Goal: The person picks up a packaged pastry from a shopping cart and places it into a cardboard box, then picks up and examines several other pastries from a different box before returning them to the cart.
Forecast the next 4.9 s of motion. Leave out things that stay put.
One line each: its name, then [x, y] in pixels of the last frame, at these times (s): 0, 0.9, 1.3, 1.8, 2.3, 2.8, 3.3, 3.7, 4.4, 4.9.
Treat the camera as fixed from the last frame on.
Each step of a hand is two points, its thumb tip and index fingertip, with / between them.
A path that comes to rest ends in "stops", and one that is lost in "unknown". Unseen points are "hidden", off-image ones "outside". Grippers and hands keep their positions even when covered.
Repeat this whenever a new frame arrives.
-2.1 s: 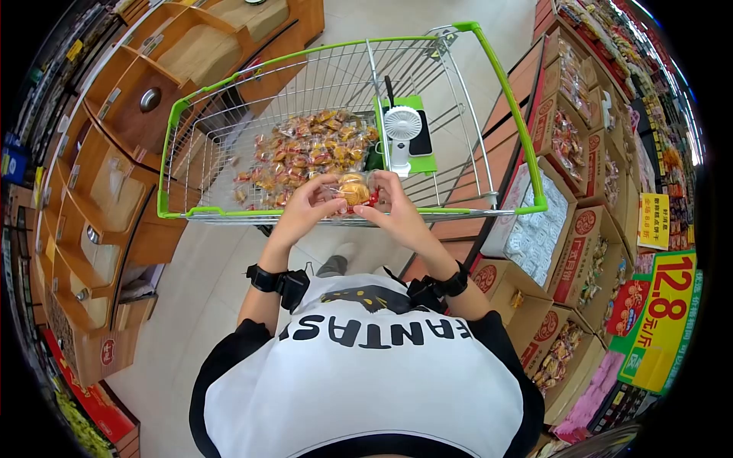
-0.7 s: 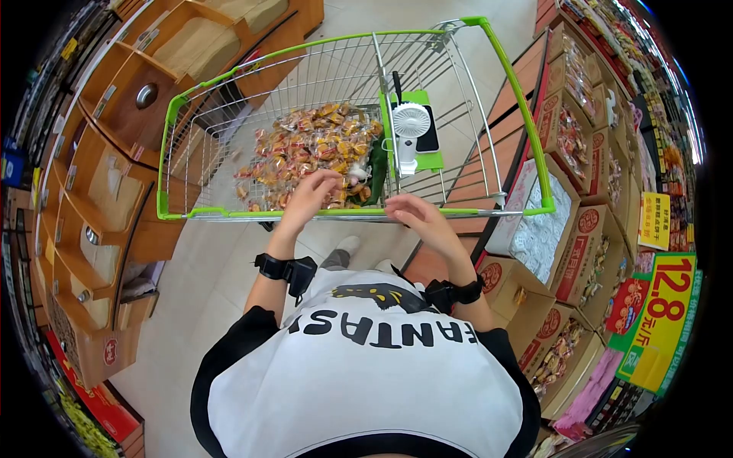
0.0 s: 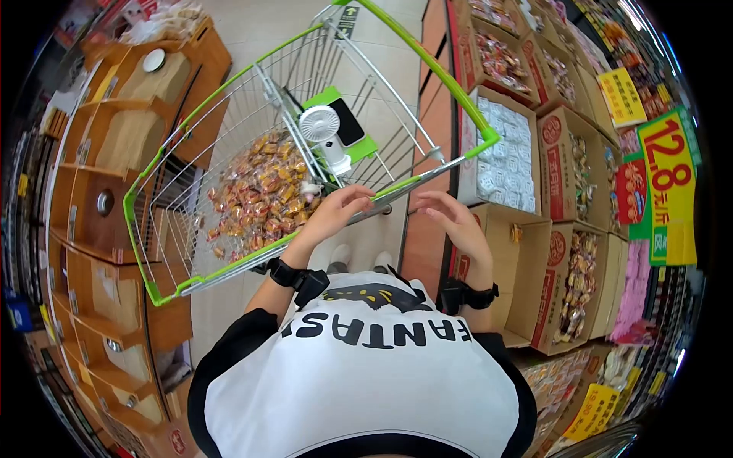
left hand: [365, 198]/[371, 194] [486, 209]/[490, 214] [507, 217]/[513, 221] [543, 219]/[545, 223] [576, 238]/[575, 241] [583, 253]/[583, 255] [581, 272]/[582, 273] [577, 274]/[577, 277] [576, 271]/[577, 273] [573, 258]/[574, 260]
right hand: [428, 209]/[420, 194] [556, 289]/[559, 279] [581, 339]/[585, 331] [594, 331]/[596, 325] [589, 310]/[591, 306] [588, 294]/[589, 293] [572, 280]/[582, 275] [571, 280]/[579, 273] [568, 280]/[578, 274] [572, 284]/[582, 281]

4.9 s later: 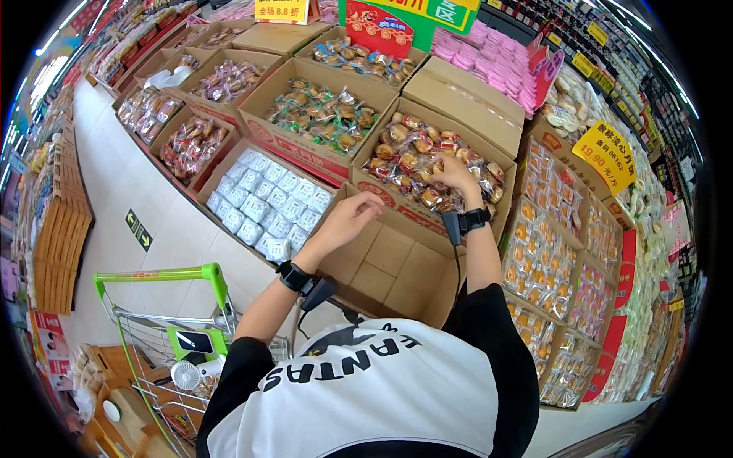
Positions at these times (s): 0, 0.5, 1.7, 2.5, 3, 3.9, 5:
red-trimmed wrapped pastry: [435, 167] [389, 202] [286, 328] [231, 383] [217, 422] [220, 437] [192, 435]
red-trimmed wrapped pastry: [442, 169] [408, 202] [299, 321] [251, 362] [184, 451] outside [181, 424]
left hand: [375, 207]/[381, 203] [366, 215]/[363, 189] [281, 325]/[271, 326] [229, 387]/[223, 384] [213, 427]/[199, 421] [214, 441]/[201, 435] [186, 435]/[186, 430]
right hand: [430, 179]/[435, 158] [399, 207]/[392, 189] [289, 318]/[280, 305] [253, 368]/[241, 361] [187, 446]/[151, 446] outside [181, 418]/[171, 407]

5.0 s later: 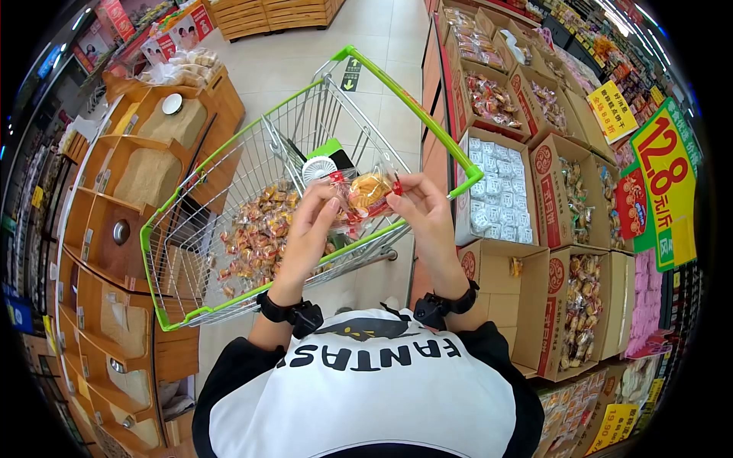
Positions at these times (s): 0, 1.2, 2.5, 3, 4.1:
red-trimmed wrapped pastry: [341, 207] [295, 257] [242, 257] hidden hidden
red-trimmed wrapped pastry: [370, 191] [285, 243] [247, 248] hidden hidden
left hand: [337, 199]/[344, 197] [290, 243]/[273, 225] [237, 257]/[233, 253] [246, 255]/[251, 250] [358, 244]/[364, 238]
right hand: [392, 191]/[392, 174] [311, 235]/[312, 220] [241, 255]/[242, 237] [261, 262]/[270, 257] [363, 265]/[375, 259]

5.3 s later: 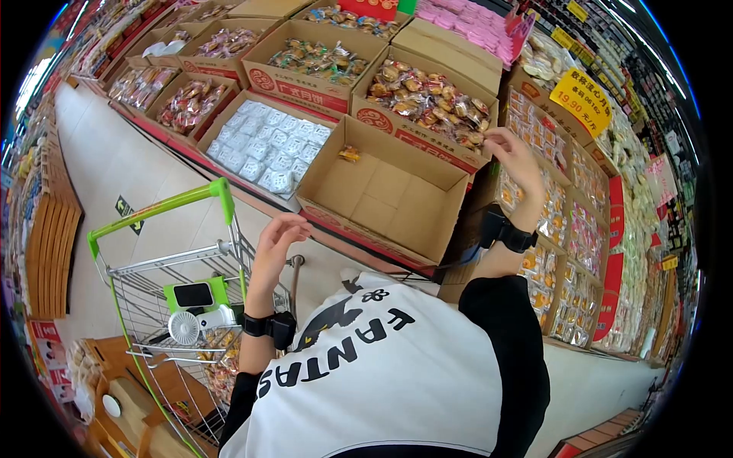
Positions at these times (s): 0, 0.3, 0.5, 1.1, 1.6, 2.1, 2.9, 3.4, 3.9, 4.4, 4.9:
red-trimmed wrapped pastry: hidden hidden hidden hidden hidden hidden hidden [403, 109] [402, 104] [348, 115] [316, 139]
red-trimmed wrapped pastry: hidden hidden hidden hidden hidden hidden hidden hidden [409, 106] [365, 112] [344, 140]
left hand: [296, 226]/[304, 220] [304, 216]/[311, 208] [303, 205]/[310, 198] [320, 175]/[327, 170] [325, 163]/[331, 160] [332, 158]/[338, 154] [329, 161]/[336, 158] [329, 160]/[336, 159] [328, 161]/[334, 160] [331, 148]/[336, 143] [311, 147]/[317, 146]
right hand: [489, 141]/[485, 132] [520, 129]/[519, 127] [509, 115]/[509, 114] [443, 102]/[442, 105] [422, 112]/[422, 115] [409, 128]/[412, 118] [419, 115]/[422, 104] [398, 116]/[406, 112] [398, 109]/[406, 107] [369, 117]/[361, 101] [354, 147]/[338, 135]

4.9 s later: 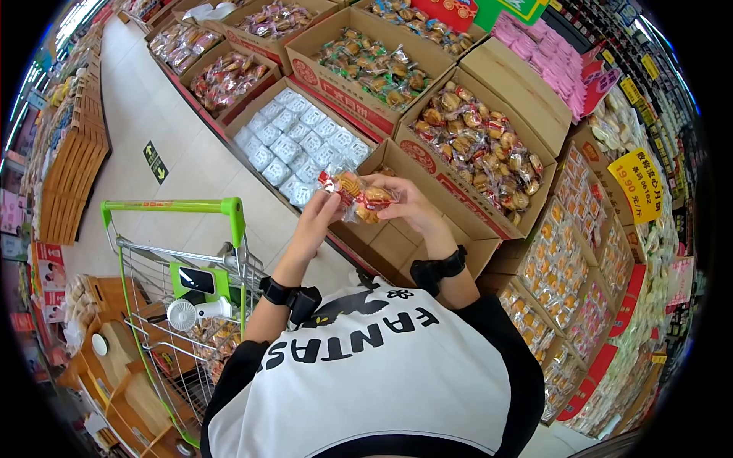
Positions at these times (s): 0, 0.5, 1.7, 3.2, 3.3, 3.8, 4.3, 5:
red-trimmed wrapped pastry: [342, 187] [335, 186] [331, 191] [295, 246] [286, 259] [241, 337] [224, 386] [228, 399]
red-trimmed wrapped pastry: [373, 200] [395, 197] [381, 191] [301, 241] [290, 254] [242, 333] [223, 382] [223, 393]
left hand: [336, 193]/[344, 189] [323, 184]/[336, 175] [320, 188]/[333, 180] [308, 268]/[287, 227] [295, 278]/[274, 240] [253, 351]/[232, 324] [234, 391]/[216, 382] [224, 404]/[227, 395]
right hand: [381, 214]/[368, 190] [397, 210]/[398, 190] [379, 200]/[386, 166] [304, 261]/[302, 224] [296, 274]/[291, 233] [259, 344]/[229, 317] [233, 386]/[211, 371] [226, 395]/[213, 384]

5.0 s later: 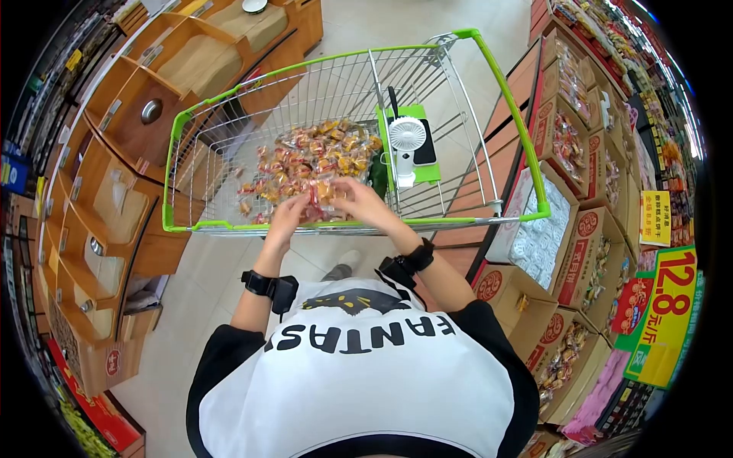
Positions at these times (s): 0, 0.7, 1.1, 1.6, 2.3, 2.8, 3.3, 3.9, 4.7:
left hand: [307, 194]/[315, 195] [308, 194]/[316, 192] [366, 208]/[374, 207] [436, 228]/[441, 231] [495, 270]/[495, 275] [519, 291]/[518, 297] [540, 295]/[538, 300] [551, 308]/[549, 313] [548, 314]/[545, 319]
right hand: [331, 201]/[334, 179] [366, 229]/[357, 211] [408, 241]/[402, 219] [453, 267]/[453, 246] [500, 331]/[504, 319] [514, 391]/[518, 385] [525, 415]/[525, 417] [536, 407]/[537, 408] [517, 400]/[520, 399]

